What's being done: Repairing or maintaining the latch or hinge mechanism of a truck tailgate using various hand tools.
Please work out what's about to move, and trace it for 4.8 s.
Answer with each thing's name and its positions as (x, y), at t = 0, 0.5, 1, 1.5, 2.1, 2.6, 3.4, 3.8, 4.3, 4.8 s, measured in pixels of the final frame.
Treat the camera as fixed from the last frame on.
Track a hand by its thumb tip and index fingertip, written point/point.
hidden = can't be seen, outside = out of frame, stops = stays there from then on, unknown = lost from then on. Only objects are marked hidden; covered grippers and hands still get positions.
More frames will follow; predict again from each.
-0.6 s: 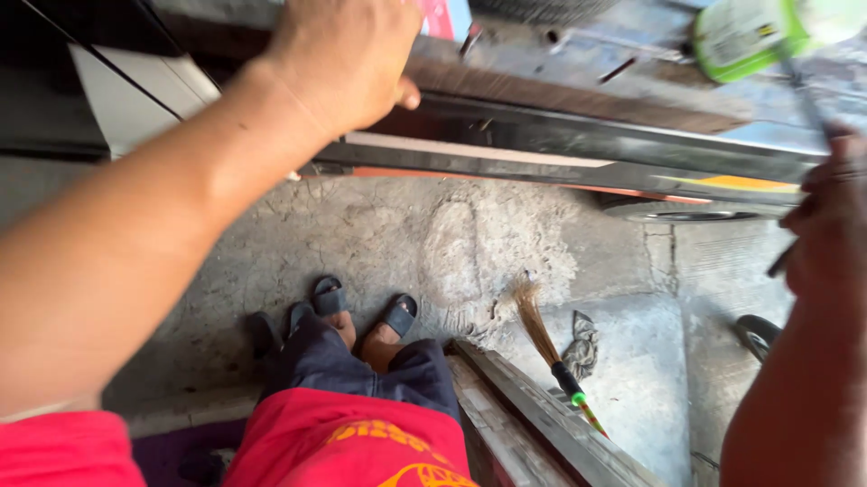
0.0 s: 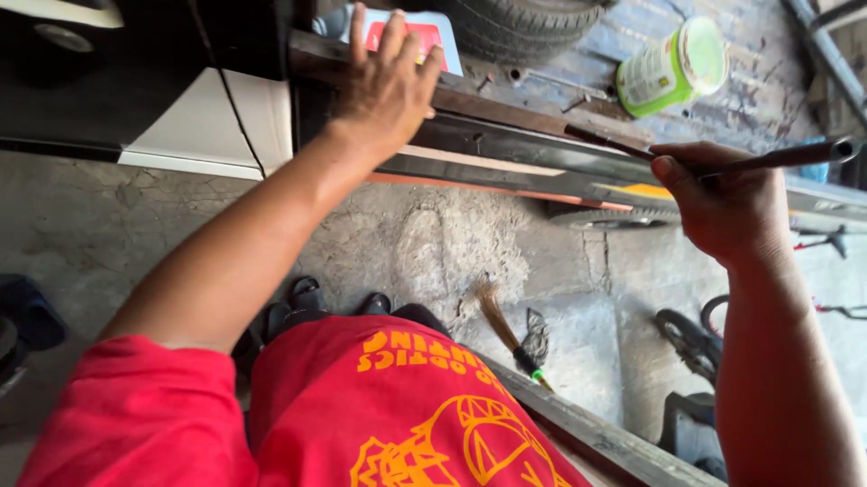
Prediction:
Y-shaped socket wrench: (691, 168) (674, 85) (632, 8) outside (575, 7) (583, 3) outside outside outside outside
wooden plank with bolts: (454, 95) (469, 89) (480, 106) (482, 109) (475, 101) (478, 101) (492, 104) (489, 108) (473, 98) (471, 75)
left hand: (430, 106)/(435, 45) (452, 114)/(441, 49) (461, 107)/(440, 54) (477, 124)/(452, 72) (463, 110)/(450, 72) (448, 73)/(440, 74) (449, 88)/(437, 88) (442, 92)/(429, 86) (518, 132)/(529, 102) (518, 118)/(507, 95)
right hand: (664, 164)/(662, 152) (640, 101)/(642, 80) (604, 47)/(590, 26) (582, 29)/(574, 8) (551, 49)/(527, 17) (554, 42)/(547, 35) outside (614, 12)/outside unknown

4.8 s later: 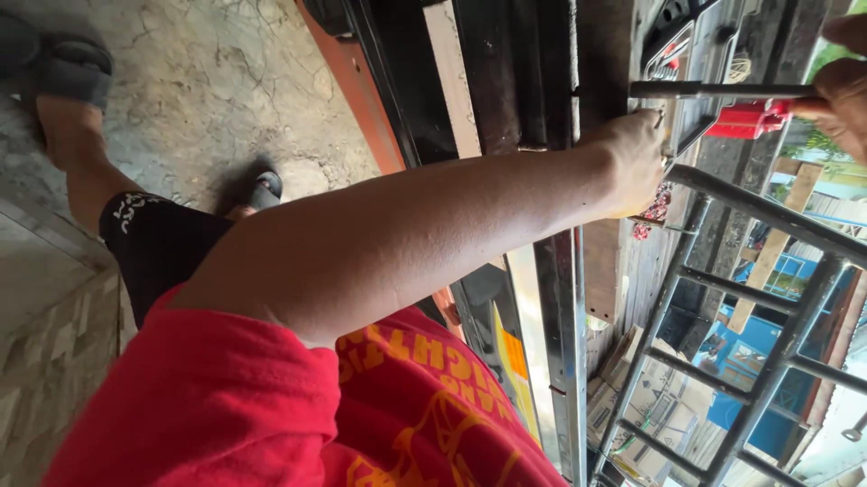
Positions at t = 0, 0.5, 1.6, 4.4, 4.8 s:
Y-shaped socket wrench: (833, 92) (818, 118) (813, 121) hidden hidden
wooden plank with bolts: (604, 115) (597, 127) (593, 118) (586, 124) (609, 101)
right hand: (800, 96)/(807, 100) (805, 96)/(792, 73) (804, 109)/(803, 93) unknown

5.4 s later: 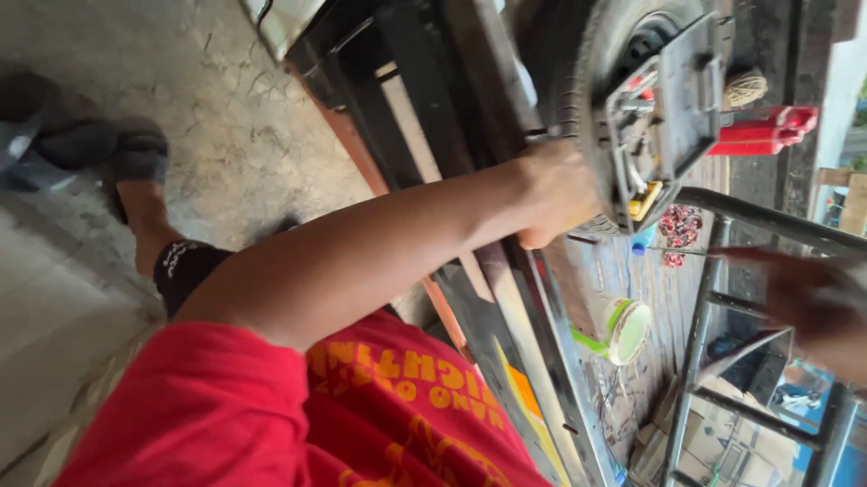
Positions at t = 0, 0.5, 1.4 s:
Y-shaped socket wrench: hidden (577, 290) (563, 279)
wooden plank with bolts: (539, 169) (503, 191) (484, 164)
left hand: (513, 235)/(527, 217) (529, 232)/(529, 218) (492, 178)/(491, 124)

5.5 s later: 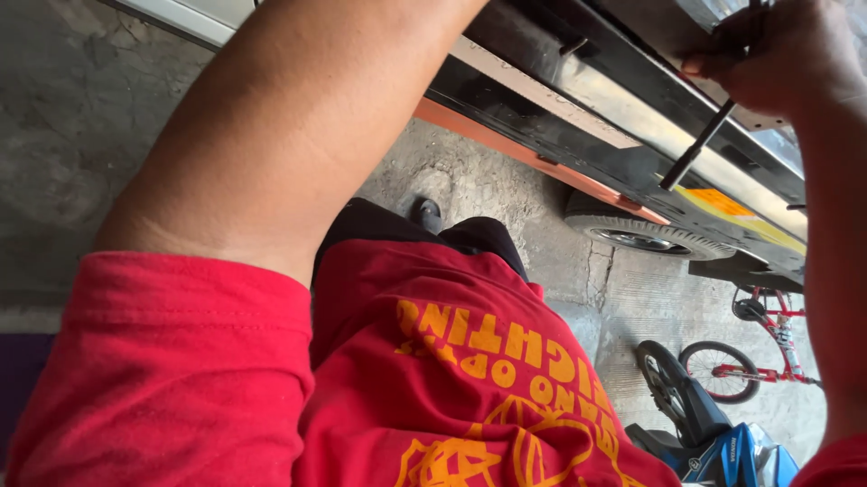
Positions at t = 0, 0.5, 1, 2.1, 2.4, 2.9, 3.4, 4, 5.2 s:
Y-shaped socket wrench: (752, 68) (725, 90) (697, 99) (673, 99) (680, 94) (679, 95) (681, 101) outside (830, 52)
wooden plank with bolts: (643, 20) (587, 18) (546, 4) (560, 21) (567, 23) (552, 13) (556, 19) (543, 9) (543, 21)
right hand: (687, 69)/(708, 61) (661, 87)/(689, 79) (651, 85)/(658, 84) (641, 96)/(657, 95) (643, 94)/(662, 90) (641, 94)/(655, 95) (643, 107)/(665, 101) (840, 129)/(820, 95) (797, 70)/(794, 69)

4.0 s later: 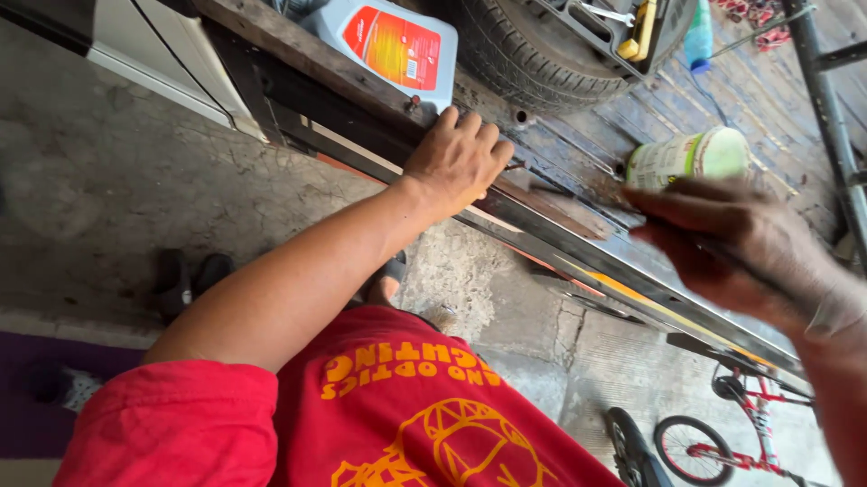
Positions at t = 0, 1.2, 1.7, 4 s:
Y-shaped socket wrench: (698, 237) (620, 167) (603, 140) (617, 122)
left hand: (489, 161)/(491, 150) (491, 187)/(500, 148) (484, 191)/(497, 143) (488, 162)/(492, 145)
right hand: (639, 233)/(616, 203) (593, 181)/(602, 178) (574, 153)/(598, 137) (602, 126)/(635, 133)

